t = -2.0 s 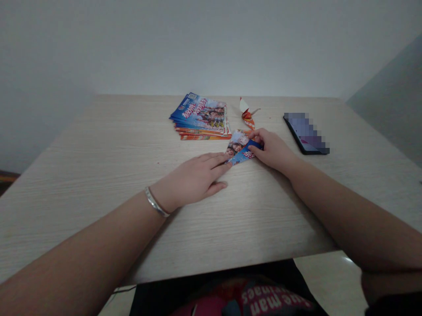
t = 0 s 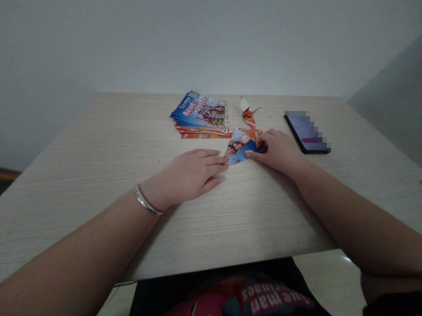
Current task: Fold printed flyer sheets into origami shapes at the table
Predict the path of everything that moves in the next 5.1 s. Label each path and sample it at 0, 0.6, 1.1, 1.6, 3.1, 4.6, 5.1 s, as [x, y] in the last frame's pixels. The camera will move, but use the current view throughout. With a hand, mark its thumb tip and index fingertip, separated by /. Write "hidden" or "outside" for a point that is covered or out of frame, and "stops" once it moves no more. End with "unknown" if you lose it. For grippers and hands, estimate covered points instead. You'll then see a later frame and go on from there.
partly folded blue and orange flyer: [243, 146] [244, 145] [244, 147] [232, 151] [230, 143] [241, 147] [240, 150]
left hand: [221, 180]/[227, 169] [221, 179]/[226, 168] [220, 176]/[224, 171] [220, 167]/[220, 163] [210, 150]/[210, 154] [204, 154]/[203, 156] [215, 153]/[215, 137]
right hand: [246, 153]/[258, 150] [250, 153]/[261, 147] [269, 145]/[271, 147] [235, 164]/[233, 161] [246, 146]/[244, 148] [263, 143]/[264, 147] [260, 146]/[259, 148]

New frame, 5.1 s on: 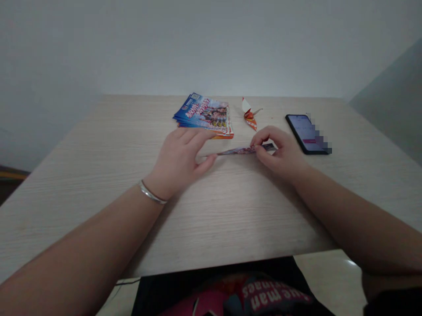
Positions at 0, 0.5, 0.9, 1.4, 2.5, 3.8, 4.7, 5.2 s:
partly folded blue and orange flyer: [239, 151] [234, 150] [237, 157] [229, 165] [237, 169] [231, 151] [235, 148] [237, 146]
left hand: [214, 154]/[215, 139] [223, 161]/[214, 164] [234, 180]/[221, 169] [221, 169]/[229, 153] [220, 167]/[222, 160] [212, 157]/[212, 148] [218, 153]/[212, 159] [227, 167]/[230, 141]
right hand: [257, 147]/[257, 149] [251, 152]/[248, 152] [254, 148]/[253, 150] [238, 173]/[234, 152] [256, 171]/[251, 169] [245, 156]/[244, 151] [248, 148]/[253, 143] [252, 142]/[254, 114]

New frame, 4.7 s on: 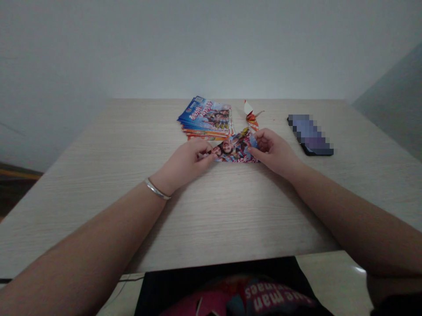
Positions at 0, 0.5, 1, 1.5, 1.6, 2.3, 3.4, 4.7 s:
partly folded blue and orange flyer: [233, 150] [235, 149] [236, 152] [241, 165] [245, 164] [236, 154] [229, 154] [223, 155]
left hand: [217, 155]/[211, 161] [225, 168]/[227, 144] [225, 166]/[226, 156] [224, 176]/[225, 177] [226, 171]/[224, 164] [223, 162]/[218, 160] [223, 162]/[222, 158] [219, 157]/[217, 133]
right hand: [246, 150]/[251, 146] [249, 145]/[252, 118] [251, 156]/[254, 138] [248, 169]/[243, 157] [249, 163]/[246, 148] [250, 158]/[241, 155] [241, 169]/[234, 164] [240, 174]/[234, 169]

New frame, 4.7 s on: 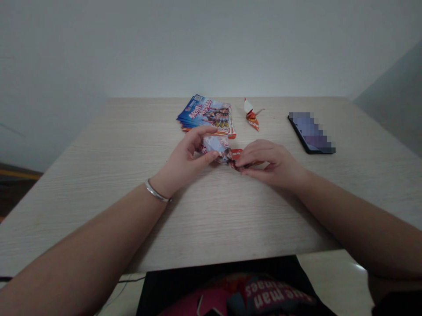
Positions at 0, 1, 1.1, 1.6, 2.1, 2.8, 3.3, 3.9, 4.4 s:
partly folded blue and orange flyer: [224, 154] [231, 158] [231, 159] [229, 159] [234, 168] [236, 167] [233, 168] stops
left hand: [220, 156]/[217, 132] [230, 180]/[219, 161] [230, 185]/[224, 162] [228, 172]/[225, 147] [230, 170]/[224, 165] [229, 168]/[231, 158] [233, 173]/[232, 160] [231, 165]/[237, 152] [230, 167]/[238, 152]
right hand: [241, 173]/[236, 167] [252, 163]/[246, 161] [252, 163]/[245, 163] [247, 169]/[242, 168] [254, 179]/[247, 179] [242, 170]/[242, 171] [234, 169]/[235, 165] [233, 165]/[233, 159] [234, 162]/[232, 156]

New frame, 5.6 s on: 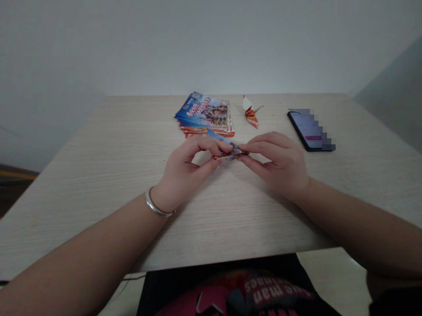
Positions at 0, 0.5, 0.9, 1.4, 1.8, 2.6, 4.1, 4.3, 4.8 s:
partly folded blue and orange flyer: [230, 149] [231, 150] [231, 151] [228, 145] [230, 145] [229, 145] [247, 148] [242, 141] [237, 135]
left hand: [228, 161]/[221, 158] [231, 163]/[237, 158] [231, 162]/[234, 160] [228, 165]/[235, 160] [227, 160]/[228, 160] [229, 161]/[226, 163] [217, 154]/[212, 160] [214, 151]/[210, 154] [226, 158]/[218, 163]
right hand: [241, 159]/[237, 152] [240, 161]/[237, 156] [240, 160]/[238, 156] [240, 164]/[237, 161] [238, 162]/[238, 160] [236, 165]/[239, 161] [247, 157]/[242, 150] [250, 137]/[245, 145] [232, 168]/[233, 162]

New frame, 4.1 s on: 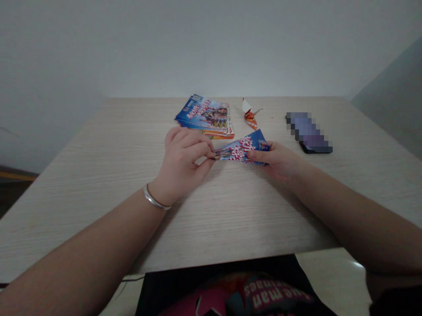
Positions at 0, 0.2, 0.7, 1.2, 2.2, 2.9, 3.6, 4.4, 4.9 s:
partly folded blue and orange flyer: [244, 149] [239, 143] [234, 137] [234, 135] [232, 136] [234, 137] [237, 158] [238, 165] [235, 173]
left hand: [215, 155]/[210, 161] [213, 152]/[209, 155] [223, 159]/[216, 164] [227, 164]/[220, 166] [226, 164]/[220, 166] [221, 159]/[217, 162] [223, 158]/[223, 162] [226, 163]/[222, 170] [221, 161]/[219, 168]
right hand: [244, 158]/[239, 152] [247, 139]/[243, 146] [229, 169]/[230, 163] [231, 163]/[232, 162] [234, 159]/[234, 158] [242, 152]/[244, 135] [242, 153]/[240, 156] [236, 162]/[235, 166] [240, 160]/[239, 163]

